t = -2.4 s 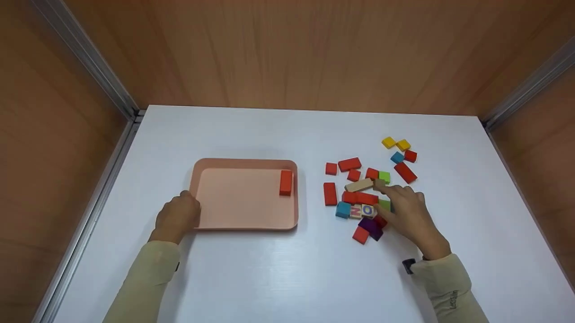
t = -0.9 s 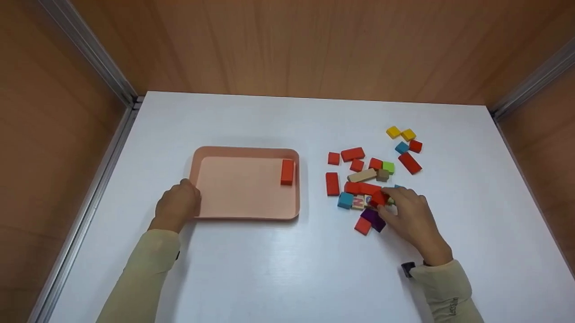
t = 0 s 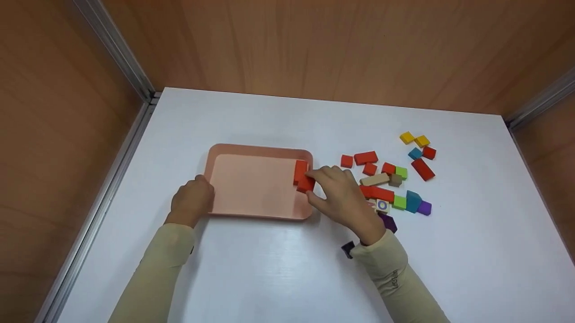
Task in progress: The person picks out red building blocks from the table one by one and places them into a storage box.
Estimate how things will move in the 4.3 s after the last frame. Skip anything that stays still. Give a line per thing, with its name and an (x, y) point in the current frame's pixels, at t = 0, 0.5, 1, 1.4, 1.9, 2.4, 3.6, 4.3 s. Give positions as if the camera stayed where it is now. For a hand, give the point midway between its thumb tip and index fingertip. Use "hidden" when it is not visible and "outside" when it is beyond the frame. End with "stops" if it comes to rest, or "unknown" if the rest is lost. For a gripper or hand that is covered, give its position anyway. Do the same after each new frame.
red cube: (305, 184) (301, 196) (297, 207) stops
right hand: (302, 184) (296, 196) (291, 209) (291, 210) (294, 205) (318, 194) (363, 190) (363, 191)

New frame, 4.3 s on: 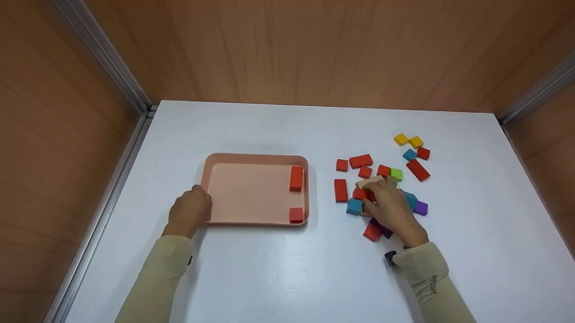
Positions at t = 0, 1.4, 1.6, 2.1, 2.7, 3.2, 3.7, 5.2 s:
red cube: (359, 194) (322, 190) (312, 190) (299, 193) (296, 196) stops
right hand: (359, 194) (322, 190) (312, 191) (298, 192) (294, 196) (293, 198) (298, 194) (380, 195)

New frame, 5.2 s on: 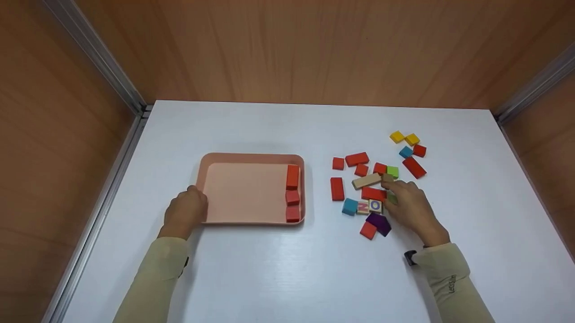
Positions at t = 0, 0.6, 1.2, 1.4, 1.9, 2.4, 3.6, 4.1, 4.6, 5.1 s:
long red block: (374, 194) (374, 194) (343, 188) (327, 188) (284, 199) (269, 208) stops
right hand: (377, 192) (375, 193) (346, 189) (328, 190) (287, 199) (272, 208) (272, 208) (295, 188) (326, 185) (329, 188)

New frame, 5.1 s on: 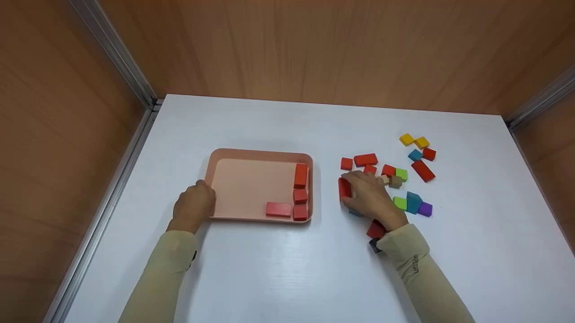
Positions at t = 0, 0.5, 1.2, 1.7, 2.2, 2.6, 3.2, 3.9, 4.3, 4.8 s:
flat red rectangular block: (345, 188) (344, 188) (321, 178) (288, 181) (283, 187) stops
right hand: (337, 188) (337, 190) (314, 178) (283, 182) (276, 187) (276, 190) (278, 186) (322, 185) (351, 201) (369, 225)

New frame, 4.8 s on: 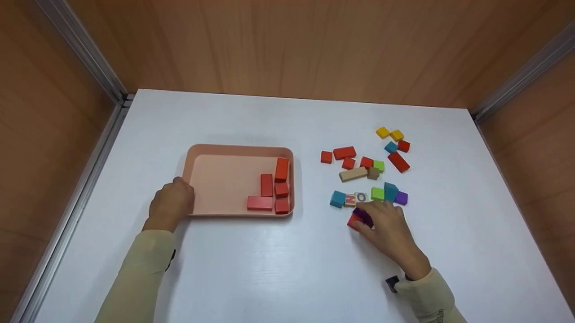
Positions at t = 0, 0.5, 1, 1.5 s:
small red square block: (354, 222) (355, 222) (350, 216) (314, 186)
right hand: (350, 215) (346, 220) (340, 214) (306, 186)

